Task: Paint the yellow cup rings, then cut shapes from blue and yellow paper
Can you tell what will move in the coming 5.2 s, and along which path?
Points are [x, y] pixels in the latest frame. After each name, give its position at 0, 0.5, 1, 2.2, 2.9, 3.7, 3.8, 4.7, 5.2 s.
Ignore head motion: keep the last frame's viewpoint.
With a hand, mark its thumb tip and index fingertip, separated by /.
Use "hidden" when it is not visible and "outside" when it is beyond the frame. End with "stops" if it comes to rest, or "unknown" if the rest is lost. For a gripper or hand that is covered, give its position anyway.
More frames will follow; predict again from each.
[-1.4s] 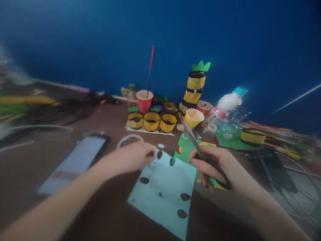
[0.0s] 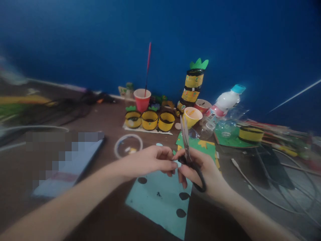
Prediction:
black-handled scissors: [188, 158] [183, 159] [181, 161] [181, 162] [181, 164] stops
small light blue paper cutout: [178, 164] [174, 146] [175, 149] [174, 151] [172, 150] [171, 147] stops
left hand: [180, 165]/[175, 168] [172, 144]/[169, 151] [176, 151]/[174, 156] [173, 150]/[171, 155] [171, 149]/[169, 148] [168, 145]/[165, 145] [168, 145]/[164, 145] [169, 143]/[161, 134] [169, 146]/[163, 139]
right hand: [175, 166]/[175, 161] [174, 166]/[173, 161] [172, 170]/[172, 170] [172, 171]/[176, 173] [171, 172]/[176, 175] [170, 173]/[175, 177] stops

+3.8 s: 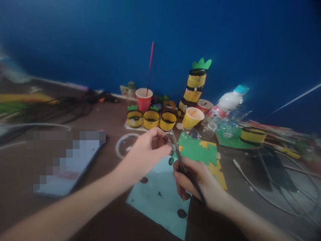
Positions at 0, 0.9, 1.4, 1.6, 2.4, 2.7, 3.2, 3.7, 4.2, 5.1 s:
left hand: [170, 145]/[167, 145] [172, 143]/[164, 134] [172, 146]/[165, 139] [172, 146]/[166, 138] [171, 149]/[166, 140] [170, 147]/[165, 138] stops

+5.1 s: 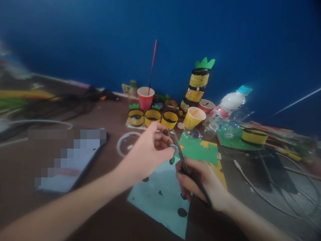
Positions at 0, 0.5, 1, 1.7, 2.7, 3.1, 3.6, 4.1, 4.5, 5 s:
black-handled scissors: [186, 166] [185, 166] [185, 166] [186, 166] [189, 163] [191, 162] [194, 160] [185, 165] stops
small light blue paper cutout: [174, 148] [174, 148] [174, 149] [174, 148] [175, 152] [180, 162] [182, 159] [179, 153] stops
left hand: [174, 148]/[168, 136] [174, 147]/[167, 136] [174, 148]/[166, 137] [175, 147]/[166, 136] [176, 153]/[168, 138] [179, 162]/[174, 147] [181, 156]/[175, 147] [178, 151]/[171, 142] stops
right hand: [175, 174]/[180, 179] [175, 174]/[179, 179] [175, 175]/[180, 180] [175, 173]/[180, 179] [178, 169]/[182, 175] [176, 169]/[182, 171] [180, 162]/[183, 167] [176, 176]/[179, 178] stops

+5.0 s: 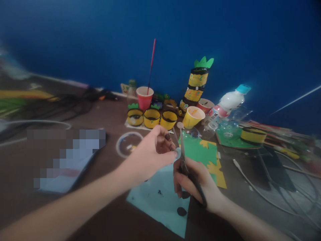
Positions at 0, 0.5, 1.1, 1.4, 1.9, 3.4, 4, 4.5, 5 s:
left hand: [176, 151]/[170, 141] [175, 151]/[169, 141] [175, 154]/[169, 143] [174, 152]/[169, 142] [176, 153]/[169, 143] [172, 149]/[166, 138] [172, 151]/[167, 139] [174, 150]/[166, 139] [173, 149]/[167, 135]

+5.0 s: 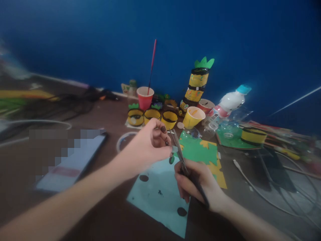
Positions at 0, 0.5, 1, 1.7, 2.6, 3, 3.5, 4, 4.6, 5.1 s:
black-handled scissors: [184, 167] [184, 167] [184, 167] [184, 167] [184, 167] [183, 167] [183, 167] [183, 167] [185, 154] [184, 150]
small light blue paper cutout: [175, 149] [174, 150] [174, 150] [173, 148] [172, 149] [172, 149] [172, 148] [171, 147] [155, 142] [164, 138]
left hand: [173, 149]/[167, 134] [172, 149]/[166, 135] [172, 150]/[166, 137] [171, 147]/[165, 135] [170, 148]/[164, 131] [170, 147]/[164, 132] [170, 148]/[164, 131] [170, 146]/[163, 129] [156, 138]/[155, 132] [165, 135]/[167, 132]
right hand: [173, 175]/[177, 180] [173, 177]/[178, 181] [173, 176]/[179, 181] [174, 175]/[179, 182] [173, 176]/[179, 181] [173, 177]/[179, 181] [173, 176]/[179, 181] [172, 175]/[178, 181] [176, 158]/[179, 164] [176, 154]/[179, 157]

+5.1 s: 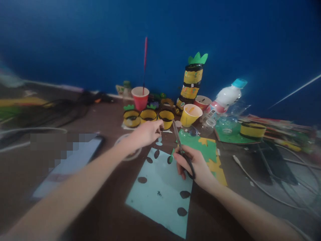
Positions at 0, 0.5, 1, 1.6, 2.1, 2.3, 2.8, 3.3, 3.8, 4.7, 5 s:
black-handled scissors: [181, 150] [182, 149] [183, 150] [192, 144] [188, 147] [200, 139] [256, 122] [234, 123] [218, 127] [192, 147] [193, 148]
light blue paper sheet with holes: [161, 191] [161, 191] [161, 191] [169, 189] [171, 190] [172, 190] [251, 190] [266, 196] stops
green paper sheet: [198, 146] [198, 146] [198, 146] [198, 146] [198, 146] [198, 146] [198, 146] [194, 152] [203, 159] [206, 160] [205, 156]
yellow paper sheet: [218, 171] [218, 171] [218, 171] [218, 171] [218, 171] [218, 171] [218, 171] [218, 171] [191, 172] [210, 174] [218, 176]
left hand: [162, 135]/[163, 132] [160, 136]/[159, 134] [160, 134]/[160, 133] [167, 176]/[165, 161] [164, 170]/[164, 166] [164, 167]/[164, 170] [234, 161]/[229, 148] [216, 167]/[218, 155] [185, 175]/[186, 169] [190, 170]/[189, 172] [190, 168]/[188, 172]
right hand: [172, 155]/[176, 157] [172, 155]/[177, 157] [174, 154]/[177, 157] [183, 146]/[185, 151] [178, 148]/[181, 150] [189, 142]/[190, 145] [236, 127]/[237, 131] [221, 128]/[223, 133] [206, 131]/[207, 135] [189, 157]/[184, 153] [191, 161]/[187, 155]

